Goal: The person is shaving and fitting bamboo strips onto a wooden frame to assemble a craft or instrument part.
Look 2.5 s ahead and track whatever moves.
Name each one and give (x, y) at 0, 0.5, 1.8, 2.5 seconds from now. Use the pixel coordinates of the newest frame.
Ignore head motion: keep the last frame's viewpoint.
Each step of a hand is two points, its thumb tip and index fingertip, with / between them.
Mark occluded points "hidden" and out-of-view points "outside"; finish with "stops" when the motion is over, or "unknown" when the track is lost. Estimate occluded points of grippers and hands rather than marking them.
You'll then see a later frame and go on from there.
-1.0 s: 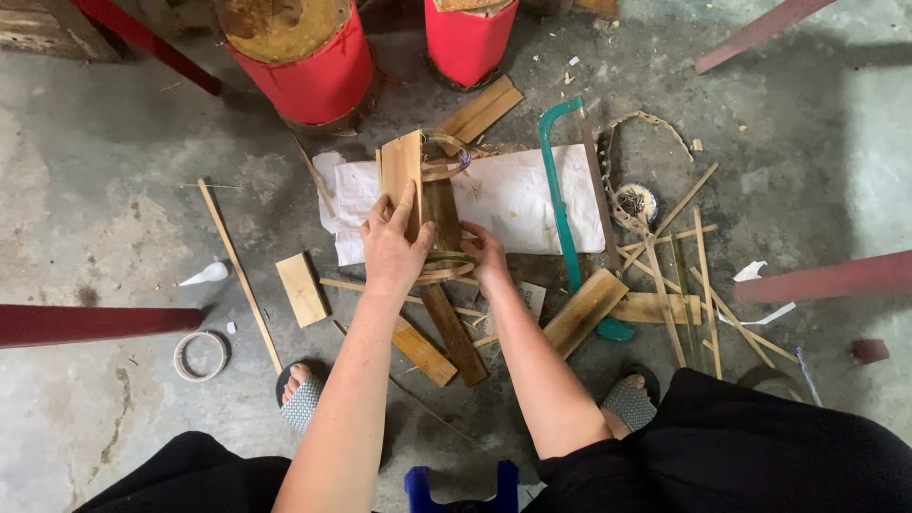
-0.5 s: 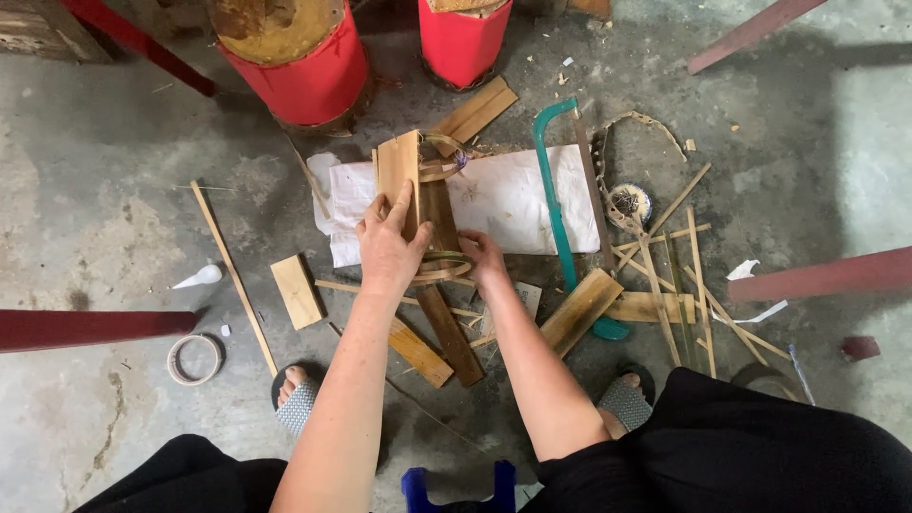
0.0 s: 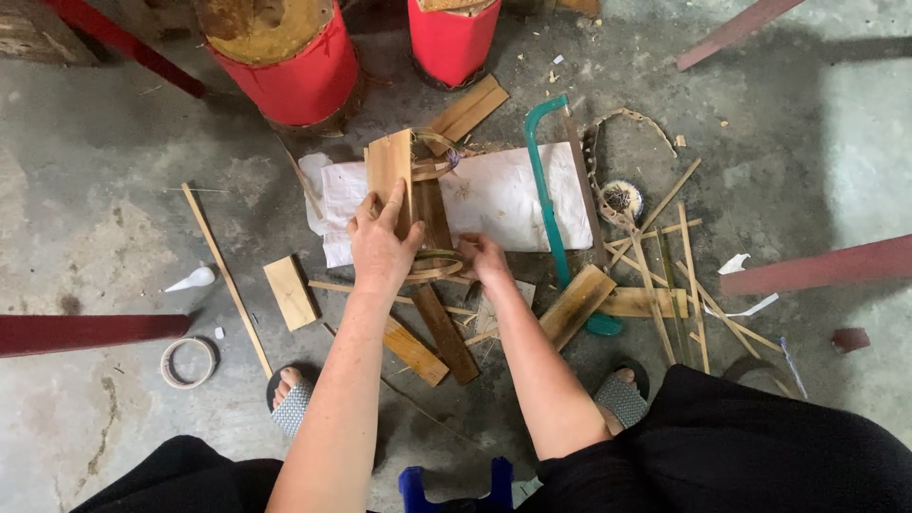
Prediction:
brown bamboo slat: (432, 214) (431, 213) (466, 208) (438, 215)
left hand: (419, 227)/(399, 183) (419, 226)/(398, 181) (402, 220)/(377, 178) (413, 219)/(398, 177)
right hand: (457, 238)/(460, 234) (455, 251)/(454, 247) (485, 239)/(487, 237) (444, 258)/(440, 254)

